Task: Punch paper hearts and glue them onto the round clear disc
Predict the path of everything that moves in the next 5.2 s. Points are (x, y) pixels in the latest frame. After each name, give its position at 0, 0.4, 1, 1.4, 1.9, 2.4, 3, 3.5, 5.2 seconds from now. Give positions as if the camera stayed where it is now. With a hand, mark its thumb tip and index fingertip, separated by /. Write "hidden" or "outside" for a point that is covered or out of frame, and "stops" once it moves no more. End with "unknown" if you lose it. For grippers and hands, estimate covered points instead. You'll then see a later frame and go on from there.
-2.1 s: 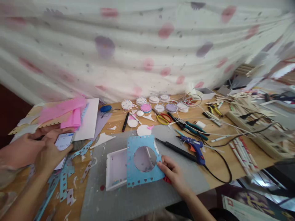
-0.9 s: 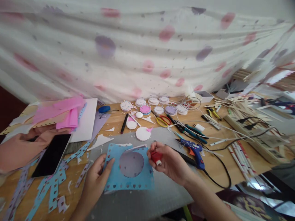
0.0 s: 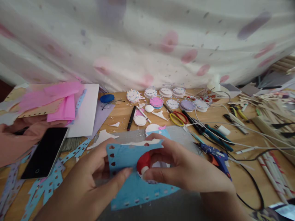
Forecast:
blue paper sheet with round cutout: (136, 173) (136, 167) (137, 152) (138, 152) (145, 155) (144, 152) (147, 146) (153, 145) (131, 191)
red heart paper punch: (144, 165) (146, 158) (146, 144) (148, 148) (149, 161) (148, 157) (147, 160) (146, 170) (148, 179)
left hand: (128, 170)/(126, 139) (133, 166)/(123, 144) (137, 160)/(124, 145) (140, 156)/(128, 141) (141, 165)/(132, 148) (143, 161)/(133, 149) (142, 158)/(131, 151) (145, 202)/(139, 156) (118, 190)/(122, 184)
right hand: (144, 178)/(143, 160) (147, 172)/(146, 155) (147, 152)/(146, 137) (149, 161)/(150, 144) (146, 184)/(149, 168) (144, 180)/(141, 157) (136, 181)/(140, 162) (143, 182)/(150, 184) (150, 185)/(137, 178)

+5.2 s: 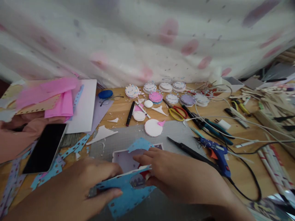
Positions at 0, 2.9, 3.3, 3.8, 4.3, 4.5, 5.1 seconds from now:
blue paper sheet with round cutout: (129, 184) (135, 183) (136, 181) (128, 157) (134, 148) (139, 148) (149, 174)
red heart paper punch: (146, 173) (131, 203) (132, 189) (135, 165) (141, 162) (142, 159) (153, 189)
left hand: (115, 183)/(120, 178) (118, 205)/(123, 158) unknown
right hand: (147, 178)/(135, 171) (153, 181)/(148, 187) (148, 172)/(147, 178) (141, 197)/(135, 163) (138, 187)/(134, 160) (140, 179)/(137, 159) outside/(150, 199)

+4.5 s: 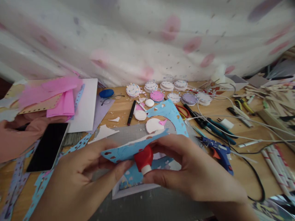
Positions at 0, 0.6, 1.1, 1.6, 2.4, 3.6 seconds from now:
blue paper sheet with round cutout: (141, 147) (151, 174) (150, 190) (151, 188) (152, 177) (145, 186)
red heart paper punch: (144, 160) (155, 189) (156, 208) (157, 209) (152, 195) (161, 169)
left hand: (131, 160)/(130, 144) (142, 190)/(142, 173) (147, 210)/(140, 200) (149, 211)/(144, 206) (165, 216)/(150, 178) (134, 191)/(132, 183)
right hand: (142, 180)/(139, 159) outside/(152, 199) outside/(150, 204) outside/(159, 219) (150, 203)/(151, 204) (157, 182)/(156, 172)

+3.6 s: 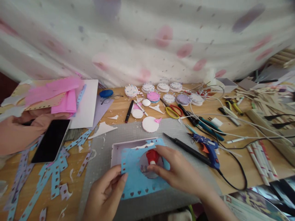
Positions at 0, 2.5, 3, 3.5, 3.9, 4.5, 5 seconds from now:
blue paper sheet with round cutout: (138, 172) (136, 154) (136, 154) (137, 158) (133, 170) (135, 162) (139, 161)
red heart paper punch: (153, 157) (145, 162) (145, 162) (146, 167) (144, 183) (143, 169) (142, 172)
right hand: (148, 168)/(148, 160) (140, 171)/(141, 159) (139, 170)/(140, 159) (141, 180)/(142, 162) (139, 202)/(136, 175) (136, 183)/(139, 173) (134, 188)/(141, 180)

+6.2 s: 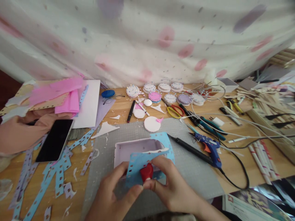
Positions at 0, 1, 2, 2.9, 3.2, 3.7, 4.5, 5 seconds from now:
blue paper sheet with round cutout: (147, 162) (142, 160) (139, 155) (142, 156) (140, 154) (144, 156) (139, 160) (138, 158)
red heart paper punch: (147, 173) (143, 168) (148, 159) (144, 167) (145, 168) (146, 170) (142, 174) (142, 170)
left hand: (141, 182)/(140, 168) (147, 181)/(144, 166) (134, 170)/(134, 169) (135, 168)/(136, 161) (136, 171)/(136, 165) (138, 172)/(139, 168) (156, 191)/(150, 177) (148, 178)/(146, 169)
right hand: (142, 180)/(147, 180) (141, 180)/(142, 174) (144, 170)/(143, 154) (138, 185)/(139, 169) (139, 185)/(144, 174) (141, 180)/(147, 178) (141, 180)/(144, 179) (139, 174)/(142, 175)

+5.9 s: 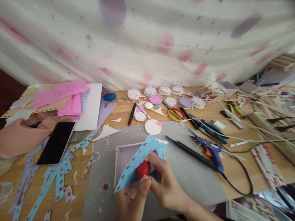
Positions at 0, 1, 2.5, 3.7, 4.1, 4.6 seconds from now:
blue paper sheet with round cutout: (141, 160) (138, 167) (117, 167) (145, 199) (124, 180) (133, 170)
red heart paper punch: (143, 171) (128, 166) hidden (146, 204) (140, 187) (140, 177)
left hand: (145, 179)/(141, 171) (122, 156)/(122, 157) unknown
right hand: (143, 174)/(142, 175) (154, 194)/(148, 182) (146, 183)/(141, 169) (158, 210)/(148, 211) (155, 186)/(152, 189) (143, 194)/(134, 168)

